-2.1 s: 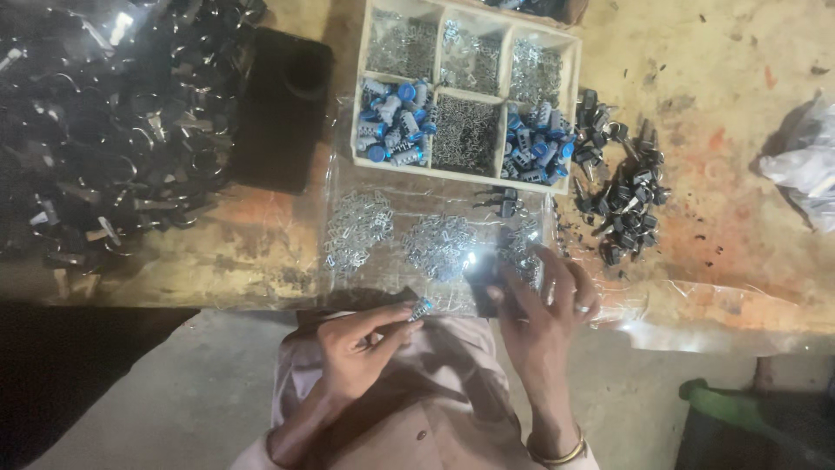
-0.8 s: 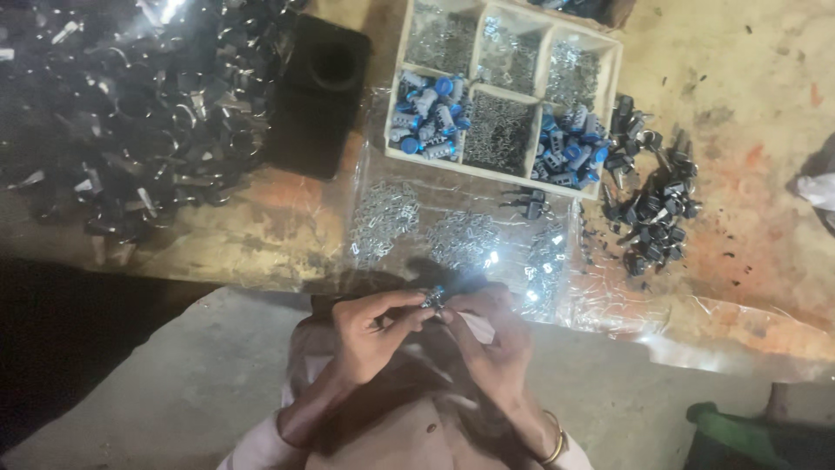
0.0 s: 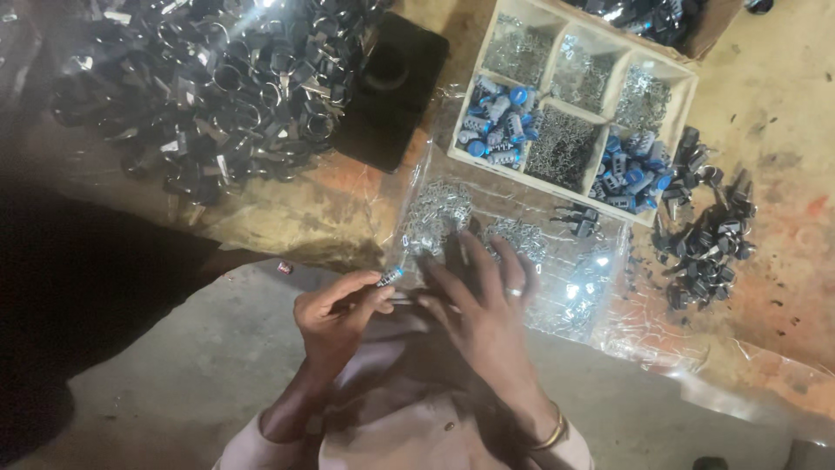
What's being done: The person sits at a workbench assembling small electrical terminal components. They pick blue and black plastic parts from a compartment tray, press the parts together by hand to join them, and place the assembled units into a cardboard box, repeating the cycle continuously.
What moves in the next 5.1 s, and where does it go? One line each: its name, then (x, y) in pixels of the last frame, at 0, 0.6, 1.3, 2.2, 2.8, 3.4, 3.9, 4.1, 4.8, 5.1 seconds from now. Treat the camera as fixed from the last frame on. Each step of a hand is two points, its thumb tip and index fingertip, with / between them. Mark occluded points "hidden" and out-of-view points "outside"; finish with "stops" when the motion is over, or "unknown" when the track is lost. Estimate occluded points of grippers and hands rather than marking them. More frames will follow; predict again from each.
blue-capped grey lock cylinder: (390, 277) (427, 288) (411, 287) (465, 301) (462, 299) (462, 297) (466, 297) (470, 295) (465, 320) (469, 304)
black-headed key: (582, 219) (582, 219) (582, 219) (582, 219) (582, 219) (582, 219) (582, 219) (582, 219) (591, 225) (549, 289)
left hand: (382, 291)/(376, 275) (423, 305)/(420, 284) (399, 304)/(398, 285) (448, 317)/(453, 301) (451, 314)/(450, 294) (451, 312)/(452, 291) (452, 313)/(452, 294) (451, 314)/(455, 298) (465, 329)/(465, 308) (462, 307)/(469, 292)
right hand: (428, 302)/(435, 267) (453, 307)/(450, 296) (458, 321)/(451, 290) (470, 320)/(483, 308) (510, 328)/(546, 290) (508, 333)/(512, 327) (481, 314)/(495, 303) (472, 314)/(488, 303) (574, 242)/(593, 223) (560, 302)/(576, 290)

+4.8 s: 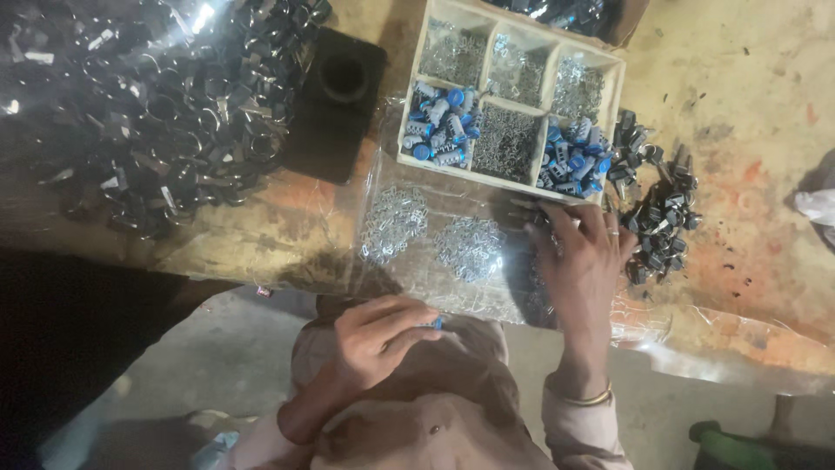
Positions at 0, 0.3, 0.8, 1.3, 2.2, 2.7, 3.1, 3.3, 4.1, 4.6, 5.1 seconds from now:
blue-capped grey lock cylinder: hidden hidden hidden hidden hidden hidden hidden (586, 145) (506, 129) (494, 127) (494, 127)
black-headed key: (545, 214) (512, 282) (456, 331) hidden hidden hidden hidden hidden hidden hidden hidden
black-headed key: hidden hidden hidden hidden (647, 251) (652, 260) (561, 229) (552, 222) (536, 210) (525, 202) (525, 202)
left hand: (435, 332)/(431, 311) (430, 310)/(434, 294) (439, 340)/(433, 323) (447, 372)/(442, 326) (525, 217)/(530, 198) (607, 137)/(597, 132) (604, 146)/(603, 143) (595, 163)/(607, 149) (494, 140)/(504, 114) (483, 145)/(492, 115) (482, 144)/(487, 117)
right hand: (532, 233)/(547, 213) (524, 293)/(537, 280) (459, 339)/(455, 324) (730, 272)/(744, 280) (646, 262)/(657, 247) (630, 252)/(646, 269) (557, 245)/(575, 228) (540, 226)/(551, 204) (503, 156)/(512, 148) (520, 141)/(524, 130) (523, 125)/(535, 116)

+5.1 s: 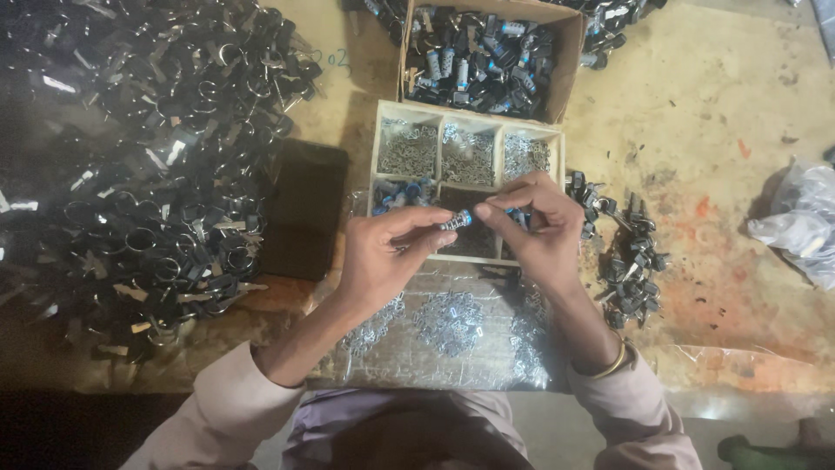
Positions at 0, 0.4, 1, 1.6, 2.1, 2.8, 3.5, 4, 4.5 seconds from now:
right hand: (482, 213)/(491, 204) (472, 225)/(464, 224) (466, 230)/(457, 226) (470, 234)/(463, 229) (465, 236)/(460, 231) (485, 222)/(475, 206) (475, 229)/(467, 221) (468, 231)/(459, 224) (475, 230)/(467, 220)

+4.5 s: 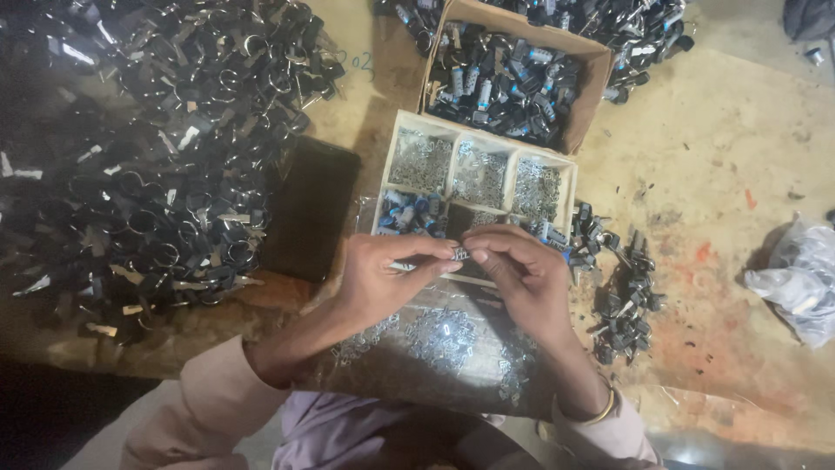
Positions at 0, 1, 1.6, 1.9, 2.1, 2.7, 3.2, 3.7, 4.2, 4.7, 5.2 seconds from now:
blue-capped grey lock cylinder: (461, 253) (452, 255) (456, 254) (420, 362) (420, 410) (403, 408) (410, 401) (415, 398) (367, 394) (361, 395) (388, 399)
left hand: (449, 263)/(449, 247) (440, 267)/(440, 250) (444, 267)/(443, 248) (415, 366)/(414, 350) (407, 424)/(404, 405) (395, 422)/(389, 409) (402, 415)/(398, 394) (403, 413)/(404, 392) (360, 412)/(355, 393) (357, 410)/(352, 388) (381, 416)/(376, 395)
right hand: (475, 254)/(468, 243) (469, 259)/(463, 248) (528, 312)/(526, 290) (488, 419)/(503, 416) (482, 422)/(503, 396) (477, 424)/(507, 391) (451, 425)/(450, 413) (429, 408)/(444, 392) (396, 385)/(400, 348) (382, 401)/(388, 365) (451, 412)/(440, 393)

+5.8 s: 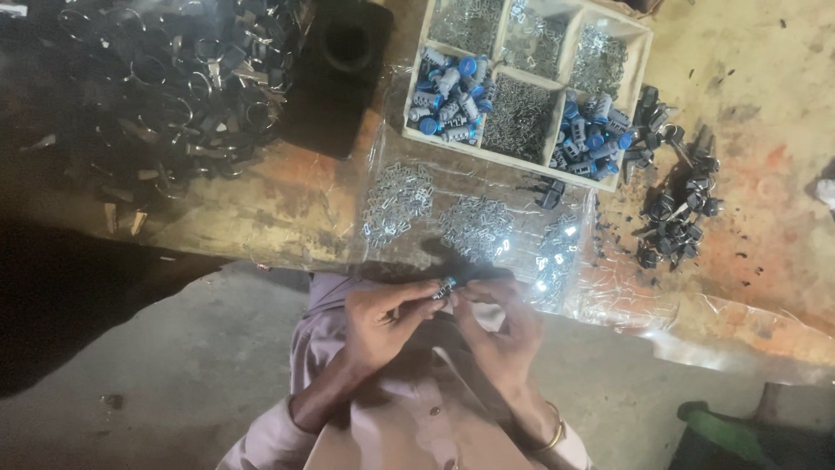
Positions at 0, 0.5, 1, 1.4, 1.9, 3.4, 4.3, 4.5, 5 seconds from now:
blue-capped grey lock cylinder: (444, 289) (411, 285) (415, 283) (418, 283) (421, 285) (445, 286) (454, 293) (452, 295) (447, 288)
left hand: (433, 304)/(434, 283) (402, 300)/(399, 282) (410, 300)/(404, 279) (410, 300)/(407, 277) (411, 300)/(409, 283) (434, 300)/(433, 279) (437, 305)/(441, 288) (438, 305)/(443, 290) (436, 303)/(434, 283)
right hand: (460, 299)/(472, 285) (444, 291)/(457, 268) (461, 315)/(462, 305) (445, 297)/(443, 287) (436, 293)/(452, 274) (460, 301)/(467, 292) (460, 308)/(476, 294) (461, 312)/(467, 304) (509, 308)/(532, 280)

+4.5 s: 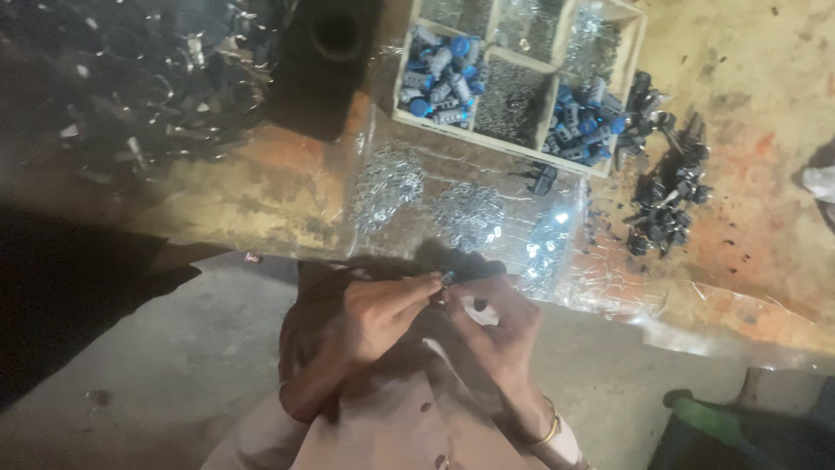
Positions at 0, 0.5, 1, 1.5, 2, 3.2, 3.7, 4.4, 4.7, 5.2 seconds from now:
blue-capped grey lock cylinder: (444, 282) (438, 275) (436, 270) (439, 271) (442, 270) (446, 272) (460, 308) (445, 278) (448, 279) (452, 319)
left hand: (429, 292)/(434, 277) (428, 290)/(425, 270) (426, 288)/(421, 266) (432, 286)/(428, 266) (433, 288)/(430, 263) (428, 292)/(435, 271) (445, 322)/(452, 303) (432, 294)/(435, 272) (432, 297)/(438, 277) (439, 331)/(452, 316)
right hand: (452, 299)/(458, 291) (500, 295)/(523, 266) (489, 306)/(491, 301) (462, 297)/(468, 280) (459, 289)/(468, 259) (450, 292)/(467, 268) (514, 307)/(525, 291) (478, 301)/(477, 287) (453, 300)/(464, 283) (460, 327)/(464, 312)

